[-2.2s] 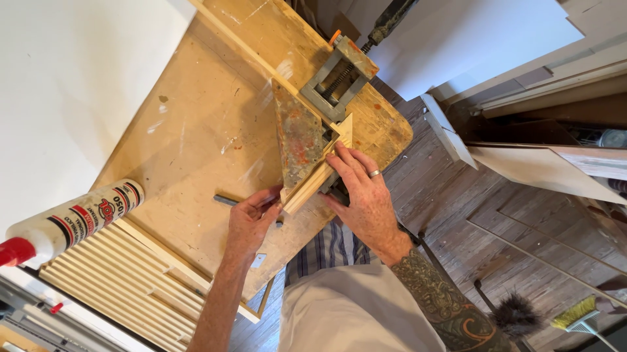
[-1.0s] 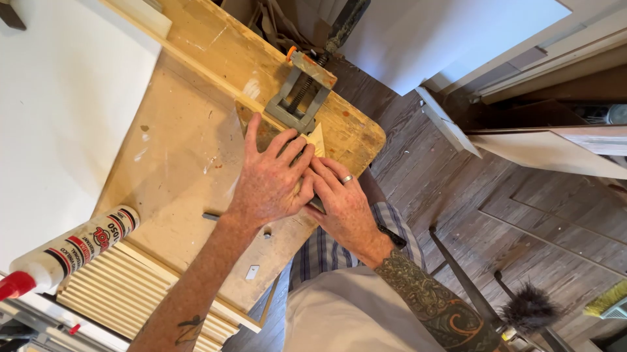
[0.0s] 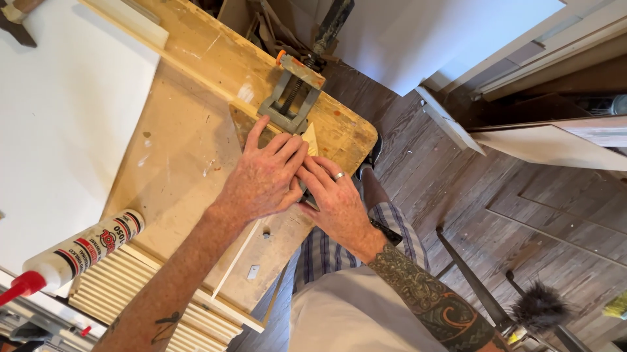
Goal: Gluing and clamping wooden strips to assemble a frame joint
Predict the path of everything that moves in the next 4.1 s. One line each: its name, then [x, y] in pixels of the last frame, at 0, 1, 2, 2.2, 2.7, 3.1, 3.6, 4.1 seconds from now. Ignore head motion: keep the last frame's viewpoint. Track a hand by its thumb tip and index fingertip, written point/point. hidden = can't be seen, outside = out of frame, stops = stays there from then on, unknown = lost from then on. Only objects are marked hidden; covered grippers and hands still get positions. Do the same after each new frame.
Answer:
short wooden block with mitred tip: [307, 153] [292, 177] [292, 183] stops
left hand: [291, 178]/[305, 147] [297, 122]/[293, 122] [277, 218]/[270, 211] [277, 218]/[271, 210] [278, 218]/[271, 210] [277, 217]/[272, 210] [278, 216]/[272, 209] [264, 218]/[257, 211]

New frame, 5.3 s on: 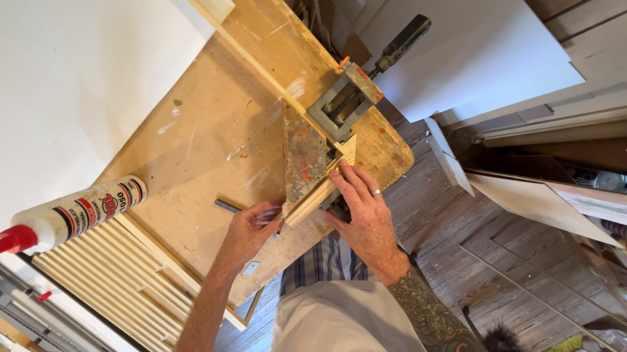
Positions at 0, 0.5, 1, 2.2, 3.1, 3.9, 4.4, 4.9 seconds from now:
short wooden block with mitred tip: [321, 188] [321, 187] [336, 159] [327, 175] [327, 176] [330, 174] [330, 174] [324, 178]
black clamp screw handle: [405, 256] [405, 256] [405, 256] hidden [388, 246] stops
left hand: [285, 223]/[282, 204] [287, 223]/[282, 201] [328, 189]/[349, 158] [324, 190]/[342, 157] [331, 188]/[343, 156] [330, 197]/[343, 154] [328, 191]/[338, 155] [324, 178]/[327, 162]
right hand: [324, 209]/[332, 172] [325, 209]/[331, 172] [325, 207]/[334, 171] [344, 228]/[361, 193] [399, 245]/[381, 240] [373, 250]/[378, 234] stops

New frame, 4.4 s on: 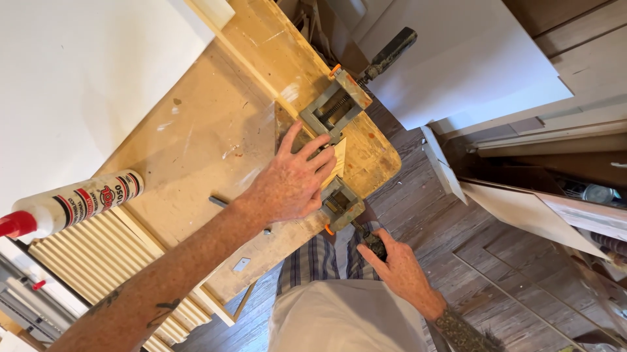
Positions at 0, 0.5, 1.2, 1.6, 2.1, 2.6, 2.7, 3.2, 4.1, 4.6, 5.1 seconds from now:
thin wooden frame strip: [266, 223] [266, 222] [267, 220] [266, 223] [265, 226] [254, 231] stops
black clamp screw handle: [375, 245] [377, 246] [379, 247] [377, 247] [366, 245] [368, 240] [371, 242] [375, 271] [381, 244] [387, 248] [387, 248]
black clamp screw handle: [392, 52] [392, 52] [392, 52] [392, 52] [392, 52] [392, 52] [392, 52] [392, 52] [398, 56] [391, 64] [394, 73]
left hand: [322, 194]/[332, 160] [318, 181]/[321, 166] [336, 165]/[333, 158] [327, 174]/[335, 154] [328, 187]/[310, 132] [331, 183]/[313, 130] [331, 182]/[314, 129] [353, 245]/[324, 244] [387, 216]/[394, 243] [324, 248]/[323, 249] [282, 244]/[275, 241]
right hand: [361, 251]/[367, 239] [362, 251]/[368, 237] [362, 251]/[368, 235] [361, 251]/[370, 236] [352, 241]/[368, 252] [361, 255]/[383, 260] [365, 257]/[386, 256] [406, 92]/[384, 52] [394, 83]/[404, 67] [391, 96]/[381, 62] [327, 268]/[316, 261]

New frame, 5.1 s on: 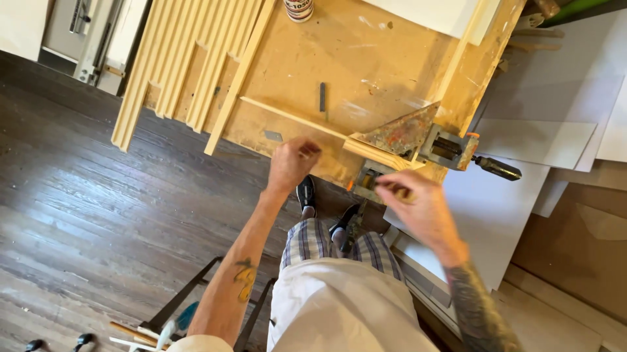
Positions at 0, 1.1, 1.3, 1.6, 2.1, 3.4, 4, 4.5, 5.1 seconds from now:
small round magnet: hidden [306, 217] [304, 217] [295, 219] [289, 229] [298, 202] [303, 163] [306, 142] [306, 142]
tiny metal nail: hidden hidden hidden hidden hidden [297, 208] [416, 194] [415, 160] [418, 155]
left hand: [322, 157]/[321, 150] [294, 227]/[297, 216] [289, 223]/[292, 213] [282, 230]/[284, 215] [284, 237]/[288, 225] [291, 200]/[299, 197] [299, 150]/[304, 141] [410, 162]/[410, 162] [413, 158]/[409, 161]
right hand: [380, 192]/[378, 182] [300, 223]/[303, 221] [307, 226]/[306, 230] [293, 242]/[294, 231] [279, 238]/[271, 235] [302, 206]/[302, 199] [421, 197]/[422, 197] [420, 159]/[418, 155] [428, 157]/[426, 150]

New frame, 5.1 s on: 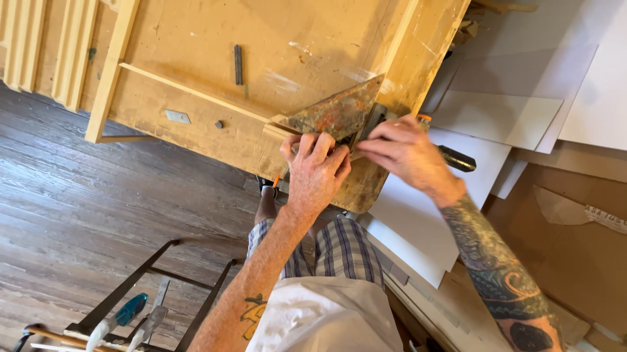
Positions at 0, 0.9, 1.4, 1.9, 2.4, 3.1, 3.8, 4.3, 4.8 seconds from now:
wooden-handled hammer: hidden hidden [510, 195] [381, 220] [375, 218] [402, 243] [406, 226] [412, 233] [368, 214]
left hand: [346, 153]/[341, 156] [346, 158]/[341, 158] [345, 159]/[338, 158] [342, 161]/[341, 161] [344, 160]/[340, 161] [342, 162]/[341, 152] [336, 171]/[348, 116] [341, 170]/[347, 116] [343, 173]/[348, 113]

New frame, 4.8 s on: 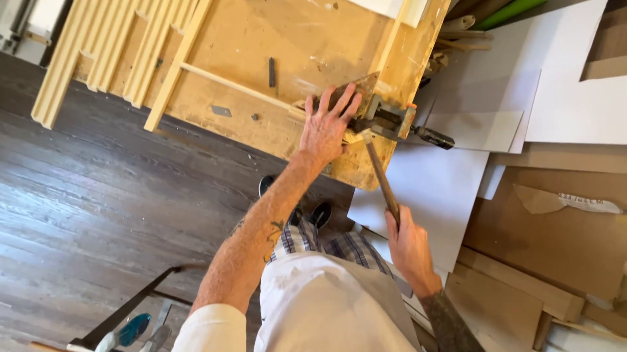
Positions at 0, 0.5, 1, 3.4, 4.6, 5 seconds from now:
black clamp screw handle: hidden hidden hidden [311, 170] [303, 205] [300, 208]
wooden-handled hammer: [379, 171] [435, 179] [442, 150] outside stops
right hand: [394, 216]/[398, 216] [421, 217]/[421, 211] [432, 202]/[429, 195] [531, 116]/[545, 80] [419, 140]/[427, 139] [441, 124]/[428, 147]

